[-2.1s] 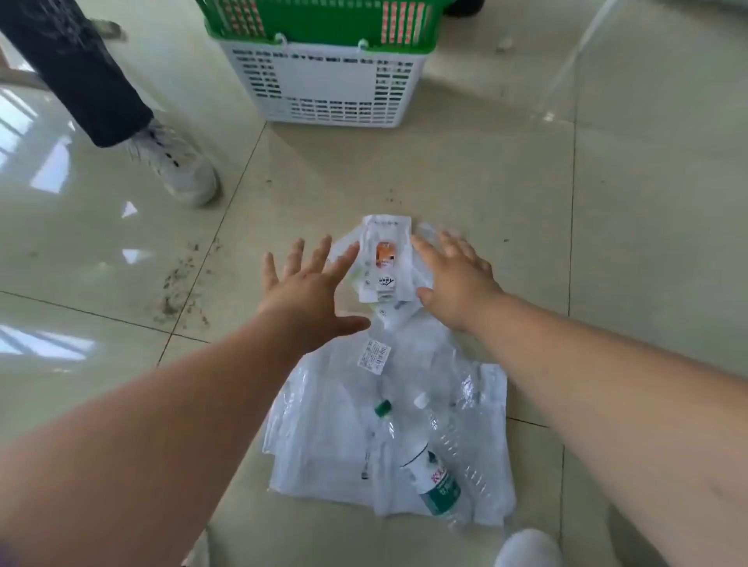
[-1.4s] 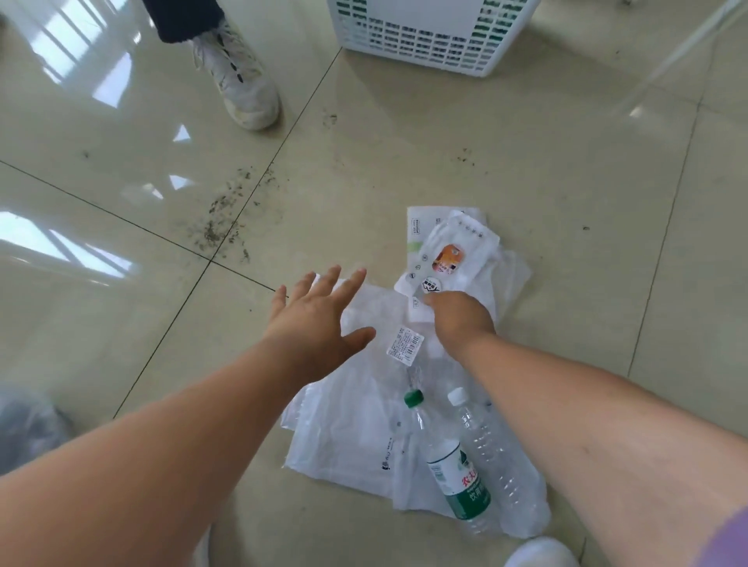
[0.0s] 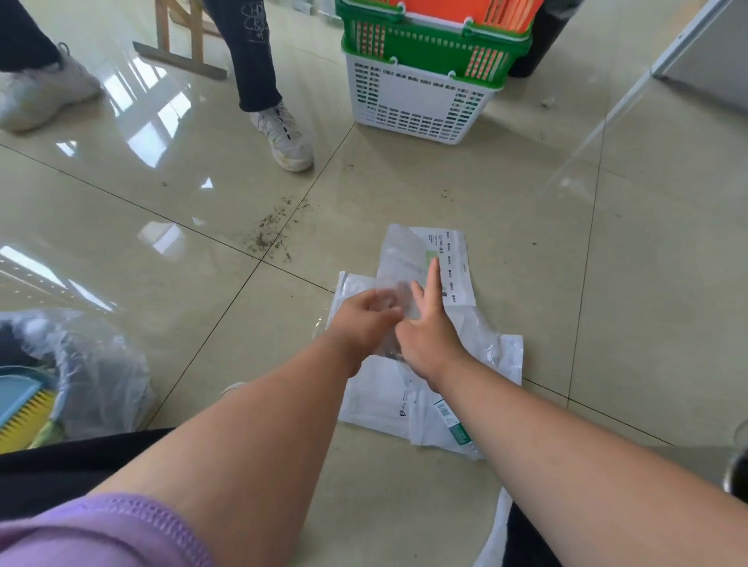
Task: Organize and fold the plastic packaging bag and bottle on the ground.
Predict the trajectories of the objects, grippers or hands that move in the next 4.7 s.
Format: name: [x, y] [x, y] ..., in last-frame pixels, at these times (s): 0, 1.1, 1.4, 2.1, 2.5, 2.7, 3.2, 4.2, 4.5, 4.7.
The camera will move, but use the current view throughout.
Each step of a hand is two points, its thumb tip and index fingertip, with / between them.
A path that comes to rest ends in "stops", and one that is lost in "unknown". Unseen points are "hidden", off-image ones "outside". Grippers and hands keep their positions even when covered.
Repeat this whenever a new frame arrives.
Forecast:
green-label water bottle: [451, 421] [451, 421] [451, 421] [467, 382] [446, 375] stops
small frosted plastic bag: [401, 275] [372, 306] [353, 281] hidden hidden hidden hidden hidden hidden hidden
white packet with green print: [444, 264] [433, 271] [384, 288] [359, 349] [359, 342] [357, 343] [359, 332] [358, 345] [355, 350] [357, 344]
clear crinkled plastic wrapper: [466, 323] [466, 323] [466, 323] [466, 323] [466, 323] [466, 323] [466, 323] [446, 338] [443, 330] [445, 287]
left hand: [403, 306]/[400, 301] [377, 323]/[374, 310] [392, 296]/[384, 311] [346, 358]/[354, 331] [344, 354]/[351, 325] [339, 356]/[351, 325] [348, 295]/[358, 317] [334, 353]/[346, 324] [331, 357]/[343, 328] [333, 351]/[345, 323]
right hand: [400, 318]/[436, 253] [451, 311]/[436, 291] [403, 330]/[388, 304] [455, 398]/[484, 364] [469, 341]/[500, 327] [481, 343]/[487, 337] [396, 338]/[405, 338] [460, 363]/[482, 343] [470, 338]/[473, 339] [476, 304]/[485, 292]

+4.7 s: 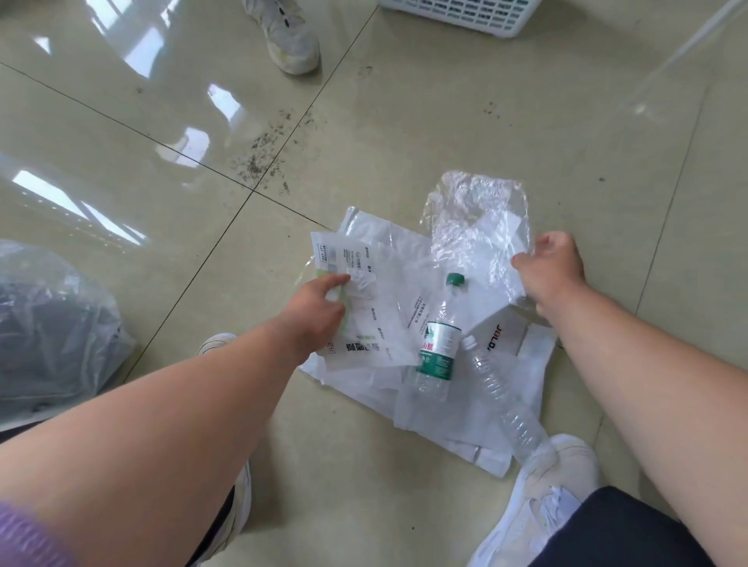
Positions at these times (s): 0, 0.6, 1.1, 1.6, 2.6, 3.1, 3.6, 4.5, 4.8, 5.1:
green-label water bottle: [441, 340] [441, 340] [441, 340] [501, 315] [548, 295] [604, 304] stops
white packet with green print: [360, 299] [357, 295] [339, 300] [340, 295] hidden hidden hidden hidden hidden hidden
clear crinkled plastic wrapper: [477, 234] [442, 216] [361, 297] [359, 296] [347, 319] hidden hidden hidden hidden hidden
white translucent pouch: [450, 397] [450, 397] [450, 397] [450, 397] [450, 397] [461, 384] [405, 316] [372, 292] [389, 320] [360, 305]
large white JOLDA bag: [456, 345] [456, 345] [456, 345] [456, 345] [456, 345] [456, 345] [456, 345] [447, 279] [406, 303] [386, 293]
left hand: [329, 307]/[347, 273] [341, 268]/[354, 276] [328, 297]/[331, 266] [321, 313]/[342, 284] [313, 322]/[336, 298] [332, 323]/[340, 265] [367, 285]/[349, 284] [346, 311]/[298, 257] [352, 329]/[340, 307] [328, 325]/[331, 309]
right hand: [516, 257]/[531, 242] [469, 255]/[465, 212] [406, 330]/[401, 313] [363, 337]/[394, 289] [527, 341]/[530, 311] [460, 359]/[473, 357] [419, 289]/[414, 291] [474, 314]/[468, 308] [444, 330]/[432, 320] [440, 320]/[433, 315]

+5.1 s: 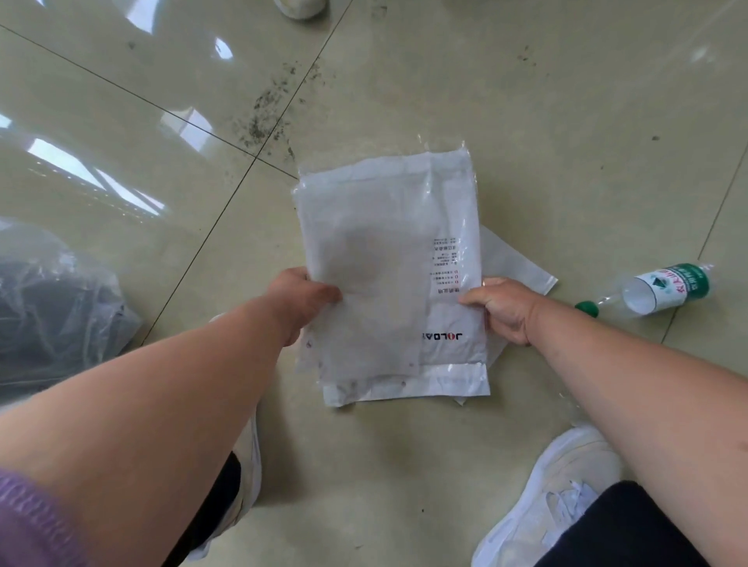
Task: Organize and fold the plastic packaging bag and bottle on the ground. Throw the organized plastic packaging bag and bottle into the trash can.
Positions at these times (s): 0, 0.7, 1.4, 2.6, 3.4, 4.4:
green-label water bottle: [650, 292] [650, 292] [650, 292] [650, 292] [650, 292] [622, 281]
white translucent pouch: [368, 286] [389, 238] [425, 209] hidden hidden hidden
large white JOLDA bag: [397, 275] [409, 269] [448, 266] [480, 223] [473, 279] [473, 262]
large white plastic bag: [512, 267] [496, 255] [456, 344] [491, 330] [477, 276] [483, 260]
left hand: [335, 306]/[339, 289] [347, 278]/[348, 263] [377, 273]/[374, 262] [386, 230]/[400, 219] [406, 153]/[429, 218] [456, 257]/[456, 239]
right hand: [458, 302]/[450, 296] [488, 283]/[486, 275] [508, 288]/[529, 317] [528, 252]/[522, 241] [507, 246]/[497, 240] [595, 281]/[632, 275]

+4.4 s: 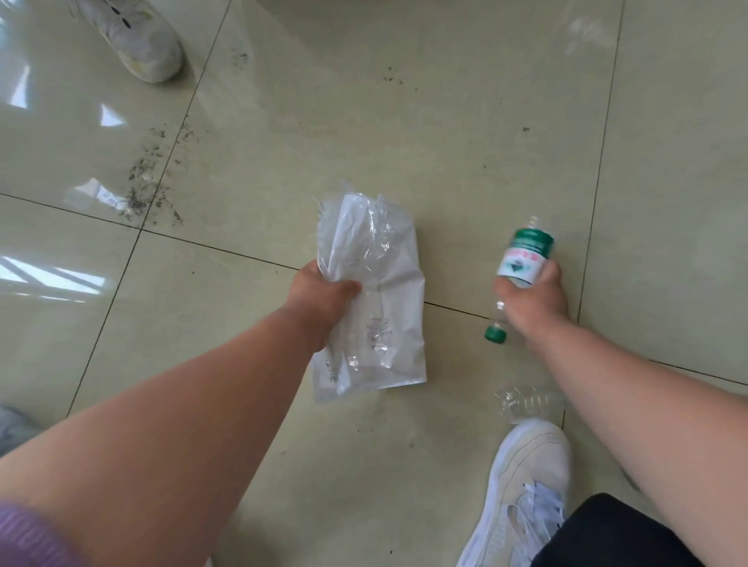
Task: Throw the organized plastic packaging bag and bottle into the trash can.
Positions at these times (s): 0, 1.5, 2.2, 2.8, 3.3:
green-label water bottle: [518, 275] [406, 164] hidden outside outside
clear bottle with white cap: [535, 403] [489, 171] hidden outside outside
large white JOLDA bag: [370, 292] [447, 211] hidden outside outside
large white plastic bag: [370, 292] [447, 211] hidden outside outside
left hand: [357, 289]/[354, 271] [450, 194]/[438, 164] unknown
right hand: [495, 280]/[529, 265] [493, 130]/[505, 86] unknown

